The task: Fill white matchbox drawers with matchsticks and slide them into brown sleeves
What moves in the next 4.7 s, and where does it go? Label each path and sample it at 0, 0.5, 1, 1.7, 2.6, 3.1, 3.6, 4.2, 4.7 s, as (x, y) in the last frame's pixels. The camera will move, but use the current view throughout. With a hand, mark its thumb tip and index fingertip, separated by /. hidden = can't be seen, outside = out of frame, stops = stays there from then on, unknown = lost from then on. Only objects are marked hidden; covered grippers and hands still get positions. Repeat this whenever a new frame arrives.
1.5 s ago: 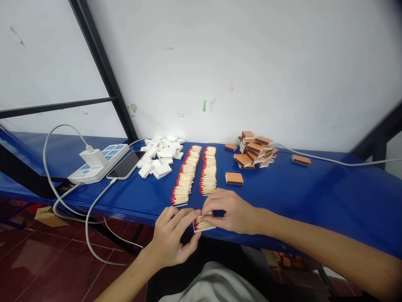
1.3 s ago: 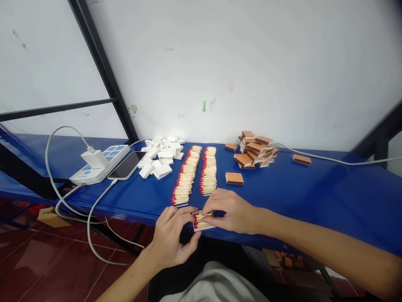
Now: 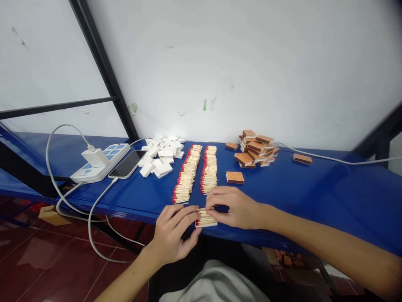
right hand: (209, 212)/(208, 216) (214, 207)/(209, 214) (213, 213)/(210, 219) (215, 215)/(211, 220) (214, 196)/(212, 198) (214, 198)/(214, 201) (215, 198)/(216, 201) (215, 195)/(213, 198) (214, 197)/(212, 200)

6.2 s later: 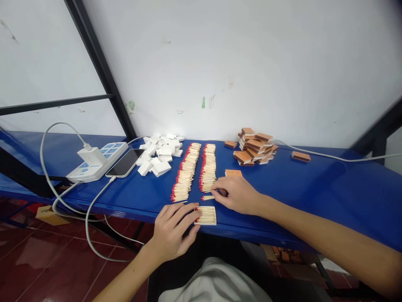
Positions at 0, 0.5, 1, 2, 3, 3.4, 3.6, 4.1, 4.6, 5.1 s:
right hand: (215, 192)/(217, 198) (214, 195)/(217, 202) (213, 197)/(206, 198) (214, 195)/(209, 196) (212, 198)/(210, 198) (215, 199)/(212, 200) (215, 200)/(213, 199) (215, 199)/(213, 200) (213, 199)/(210, 203) (213, 200)/(213, 201)

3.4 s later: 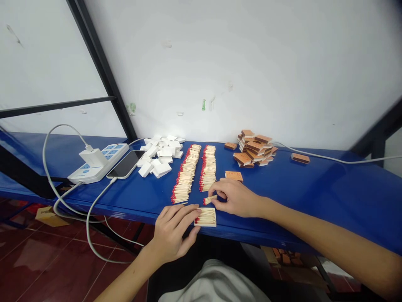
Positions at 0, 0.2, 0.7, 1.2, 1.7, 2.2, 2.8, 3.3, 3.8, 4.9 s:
small bunch of red-tipped matches: (210, 199) (210, 199) (210, 200) (209, 200) (211, 200) (210, 201) (206, 211) (206, 213) (207, 212) hidden
right hand: (215, 200)/(212, 201) (215, 201)/(213, 200) (215, 201)/(213, 201) (213, 201)/(210, 205) (213, 201)/(213, 202) (212, 200)/(213, 201) (210, 215)/(209, 214) (207, 214)/(206, 216) (206, 212)/(204, 214) (211, 213)/(212, 216)

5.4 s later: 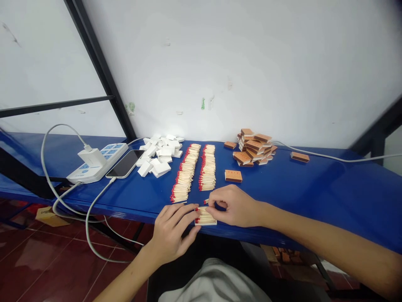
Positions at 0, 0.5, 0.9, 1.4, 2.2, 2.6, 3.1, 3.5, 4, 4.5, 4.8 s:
brown matchbox sleeve: (233, 175) (233, 175) (233, 175) (233, 175) (233, 175) (233, 175) (233, 175) (233, 175) (233, 175) (230, 179) (229, 215)
few red-tipped matches: (207, 201) (209, 201) (212, 200) (204, 209) (206, 206) (207, 195) (203, 212) (203, 211) hidden hidden hidden
right hand: (210, 208)/(214, 212) (216, 200)/(214, 203) (220, 199)/(220, 201) (213, 218)/(213, 221) (216, 205)/(217, 207) (215, 194)/(216, 197) (211, 215)/(214, 217) (211, 212)/(214, 215) (209, 207)/(213, 210) (232, 183)/(233, 180) (232, 222)/(234, 211)

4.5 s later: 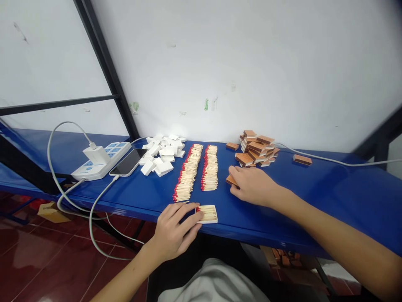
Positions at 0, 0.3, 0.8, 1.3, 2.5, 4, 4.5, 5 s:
brown matchbox sleeve: (232, 180) (231, 215) (226, 212) (223, 212) (212, 216) (305, 155) stops
empty white matchbox drawer: (164, 168) (164, 168) (164, 168) (164, 168) (164, 168) (166, 167) (162, 163) (178, 216)
left hand: (196, 222)/(202, 216) (196, 222)/(203, 215) (196, 221)/(202, 214) (196, 223)/(201, 216) (195, 218)/(201, 210) (164, 174)/(162, 165) (157, 171)/(156, 162) (166, 205)/(177, 210)
right hand: (234, 184)/(234, 181) (234, 222)/(235, 212) (229, 225)/(227, 209) (222, 226)/(216, 211) (211, 228)/(206, 213) (300, 160)/(299, 154) (281, 147)/(277, 140) (248, 163)/(240, 157)

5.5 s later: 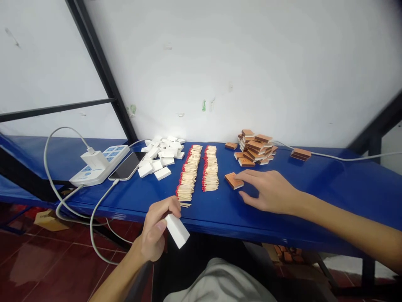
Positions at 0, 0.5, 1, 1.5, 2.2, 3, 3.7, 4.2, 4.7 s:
empty white matchbox drawer: (177, 231) (209, 219) (209, 211) (209, 211) (209, 211) (209, 211) (205, 213) (203, 212) (206, 215)
small bunch of red-tipped matches: hidden hidden (209, 189) (209, 190) (209, 196) stops
left hand: (166, 216)/(176, 220) (203, 206)/(195, 222) (191, 216)/(176, 229) (186, 228)/(170, 241) (187, 222)/(167, 236) (202, 220)/(199, 222) (201, 217)/(204, 219) (201, 220)/(204, 222) (203, 221)/(205, 223)
right hand: (241, 189)/(233, 181) (219, 187)/(214, 185) (217, 189)/(213, 190) (214, 193)/(212, 194) (212, 195)/(213, 196) (212, 199)/(214, 198) (216, 197)/(214, 200) (215, 200)/(209, 200) (215, 200)/(208, 199)

